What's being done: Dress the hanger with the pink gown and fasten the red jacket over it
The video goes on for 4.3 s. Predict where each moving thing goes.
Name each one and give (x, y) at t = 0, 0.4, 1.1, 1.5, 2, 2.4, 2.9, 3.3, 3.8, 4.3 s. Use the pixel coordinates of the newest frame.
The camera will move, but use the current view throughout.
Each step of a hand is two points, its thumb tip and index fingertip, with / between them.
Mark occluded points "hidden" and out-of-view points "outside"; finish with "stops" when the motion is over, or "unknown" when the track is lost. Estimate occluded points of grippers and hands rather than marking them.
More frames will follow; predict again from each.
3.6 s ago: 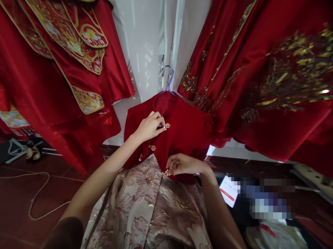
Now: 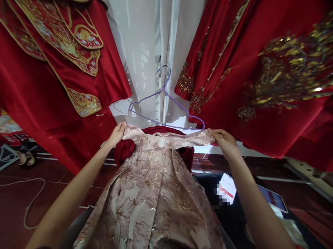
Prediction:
left hand: (127, 122)/(126, 129) (152, 121)/(153, 115) (159, 129)/(161, 131) (165, 129)/(166, 126) (123, 112)/(123, 121) (123, 112)/(123, 121) (121, 110)/(122, 119) (120, 111)/(122, 120) (124, 107)/(122, 116) (126, 112)/(121, 118)
right hand: (209, 130)/(210, 131) (213, 133)/(212, 134) (207, 116)/(207, 117) (193, 103)/(191, 103) (193, 103)/(195, 104) stops

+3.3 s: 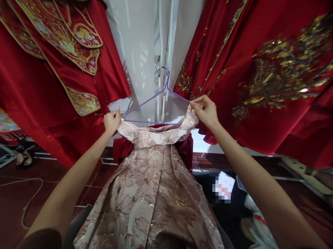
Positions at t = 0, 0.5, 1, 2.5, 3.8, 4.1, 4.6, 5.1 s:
red velvet jacket: (183, 149) (183, 149) (183, 149) (183, 149) (145, 119) (150, 120) (150, 119) (159, 119)
left hand: (119, 110)/(121, 119) (123, 106)/(121, 115) (125, 111)/(120, 117) (126, 109)/(127, 116) (122, 91)/(123, 96) (155, 97)/(153, 100) (146, 110)/(145, 109) (144, 110)/(142, 108)

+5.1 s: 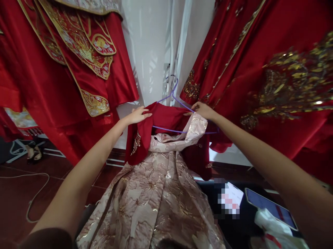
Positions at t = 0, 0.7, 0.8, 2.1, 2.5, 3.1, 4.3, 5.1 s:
red velvet jacket: (165, 123) (170, 124) (170, 124) (171, 123) (172, 123) (170, 126) (170, 135) (170, 135)
left hand: (152, 114)/(149, 112) (153, 115)/(151, 115) (153, 115)/(151, 114) (155, 117)/(153, 117) (155, 116)/(153, 115) (155, 119)/(152, 119) (165, 134)/(166, 131) (168, 134)/(167, 133)
right hand: (190, 114)/(193, 111) (219, 120)/(220, 116) (217, 121)/(219, 117) (211, 106)/(214, 112) (208, 126)/(212, 106) (174, 125)/(176, 123) (169, 132)/(169, 128) (170, 133)/(167, 124)

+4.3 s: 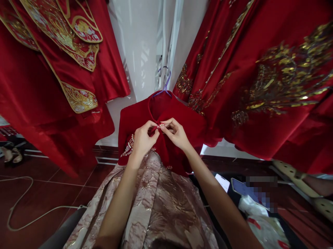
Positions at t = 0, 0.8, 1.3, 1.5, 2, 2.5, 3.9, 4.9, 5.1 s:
left hand: (158, 131)/(159, 128) (160, 131)/(160, 130) (164, 135)/(165, 131) (163, 138)/(163, 132) (164, 161)/(163, 139) (161, 143)/(156, 136) (153, 151)/(154, 148) (160, 156)/(160, 157) (160, 154)/(157, 150)
right hand: (162, 128)/(162, 125) (163, 130)/(160, 121) (164, 129)/(161, 122) (162, 131)/(162, 122) (164, 148)/(165, 134) (178, 147)/(178, 143) (160, 153)/(158, 148) stops

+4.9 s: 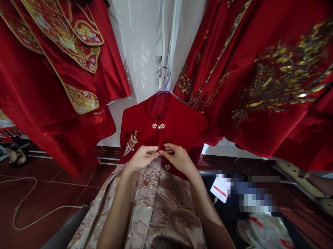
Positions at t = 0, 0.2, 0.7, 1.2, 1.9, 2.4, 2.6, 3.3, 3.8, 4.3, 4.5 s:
left hand: (161, 155)/(161, 156) (161, 153)/(158, 149) (140, 137)/(133, 135) (142, 138)/(140, 133) (140, 137)/(139, 134) (139, 153)/(136, 146) (140, 153)/(130, 142) (135, 155)/(130, 146) (152, 162)/(150, 156) (151, 165)/(149, 160) (152, 165)/(150, 160)
right hand: (160, 152)/(160, 148) (162, 151)/(160, 148) (162, 150)/(167, 145) (146, 134)/(149, 130) (143, 134)/(143, 130) (154, 155)/(156, 157) (158, 151)/(159, 153) (153, 157)/(155, 152) (161, 153)/(164, 151) (158, 164)/(156, 164) (157, 163)/(150, 160)

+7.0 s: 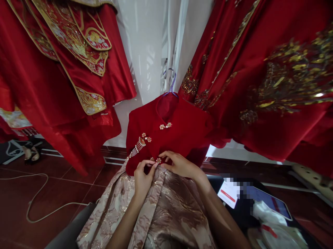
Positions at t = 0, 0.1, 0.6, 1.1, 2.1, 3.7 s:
red velvet jacket: (169, 133) (168, 133) (168, 133) (167, 135) (169, 136) (165, 118)
left hand: (156, 165)/(154, 164) (155, 165)/(154, 164) (155, 161)/(156, 159) (147, 139)/(149, 139) (168, 129)/(167, 127) (129, 106)/(127, 108)
right hand: (163, 166)/(159, 159) (163, 166)/(159, 161) (160, 167)/(163, 162) (165, 167)/(168, 163) (174, 176)/(178, 170) (193, 102)/(201, 112)

